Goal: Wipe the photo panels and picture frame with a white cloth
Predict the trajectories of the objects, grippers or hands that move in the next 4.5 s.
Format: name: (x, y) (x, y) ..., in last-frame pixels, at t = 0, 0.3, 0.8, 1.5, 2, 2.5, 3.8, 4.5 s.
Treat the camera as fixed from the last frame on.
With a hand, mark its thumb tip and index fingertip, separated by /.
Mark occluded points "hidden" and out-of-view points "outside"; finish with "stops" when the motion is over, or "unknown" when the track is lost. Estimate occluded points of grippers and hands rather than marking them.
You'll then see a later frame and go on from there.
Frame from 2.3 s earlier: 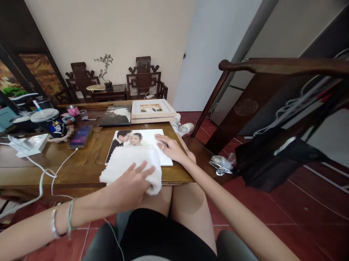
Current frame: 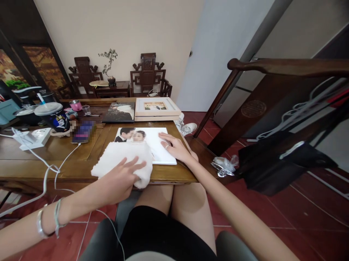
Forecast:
white cloth: (124, 162) (125, 144) (121, 130) (119, 142) (115, 131) (104, 161) (122, 145) (125, 152)
left hand: (127, 182)/(134, 185) (130, 155)/(135, 161) (127, 137)/(131, 143) (123, 153)/(128, 161) (118, 138)/(122, 142) (102, 176)/(110, 185) (126, 157)/(132, 165) (132, 165)/(135, 172)

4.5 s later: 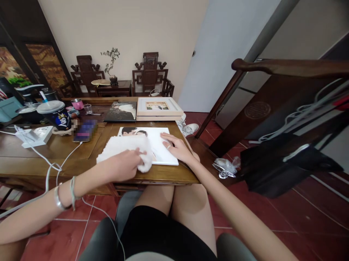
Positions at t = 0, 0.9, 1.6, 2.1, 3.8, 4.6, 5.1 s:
white cloth: (127, 152) (131, 126) (136, 146) hidden (137, 144) (136, 128) (140, 130)
left hand: (133, 165)/(136, 172) (137, 132)/(142, 136) (143, 158)/(144, 165) unknown

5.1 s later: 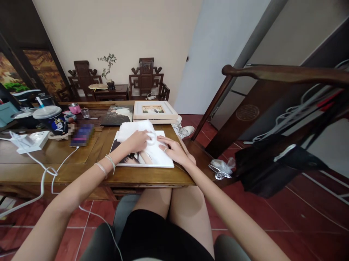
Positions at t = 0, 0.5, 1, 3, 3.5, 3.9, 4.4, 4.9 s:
white cloth: (136, 134) (139, 159) hidden (123, 133) (118, 147) (120, 162) (116, 131) (117, 164)
left hand: (144, 141)/(147, 144) (147, 173)/(151, 178) unknown

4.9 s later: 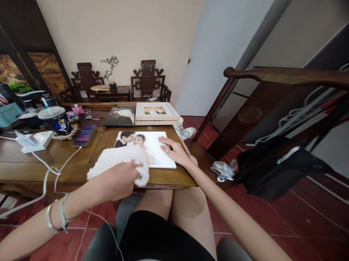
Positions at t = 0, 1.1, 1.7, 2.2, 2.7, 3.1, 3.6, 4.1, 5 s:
white cloth: (120, 164) (110, 157) (115, 133) (113, 143) (117, 135) (119, 130) (113, 162) (124, 134) (127, 161)
left hand: (129, 177)/(133, 184) (115, 168)/(123, 175) (116, 142)/(122, 146) (113, 154)/(121, 161) unknown

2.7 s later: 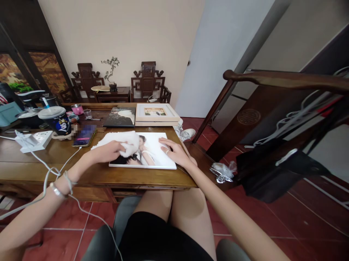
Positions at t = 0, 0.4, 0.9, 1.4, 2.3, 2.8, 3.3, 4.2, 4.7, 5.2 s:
white cloth: (117, 136) (120, 131) (114, 162) (124, 134) (127, 161) (134, 133) (135, 161) (139, 137) (140, 161) (141, 139)
right hand: (162, 147)/(157, 142) (162, 147)/(157, 142) (162, 147)/(157, 142) (162, 148)/(157, 142) (161, 148)/(157, 142) (161, 147)/(157, 142) (162, 147)/(157, 142) (161, 148)/(156, 141) (162, 148)/(157, 141) (167, 140)/(160, 137)

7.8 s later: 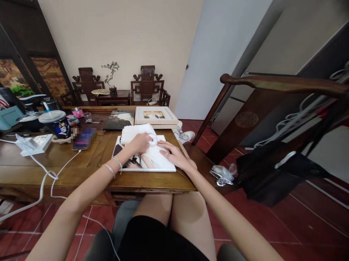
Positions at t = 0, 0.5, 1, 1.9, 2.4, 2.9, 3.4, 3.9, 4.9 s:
white cloth: (138, 136) (138, 170) (135, 135) (126, 147) (115, 140) (107, 162) (116, 135) (120, 165) (132, 163)
left hand: (146, 143)/(151, 144) (148, 189)/(151, 190) (142, 142)/(147, 144) (134, 157)/(138, 162) (122, 148)/(127, 151) (112, 175)/(121, 181) (122, 142)/(127, 145) (125, 179)/(131, 186) (140, 179)/(144, 184)

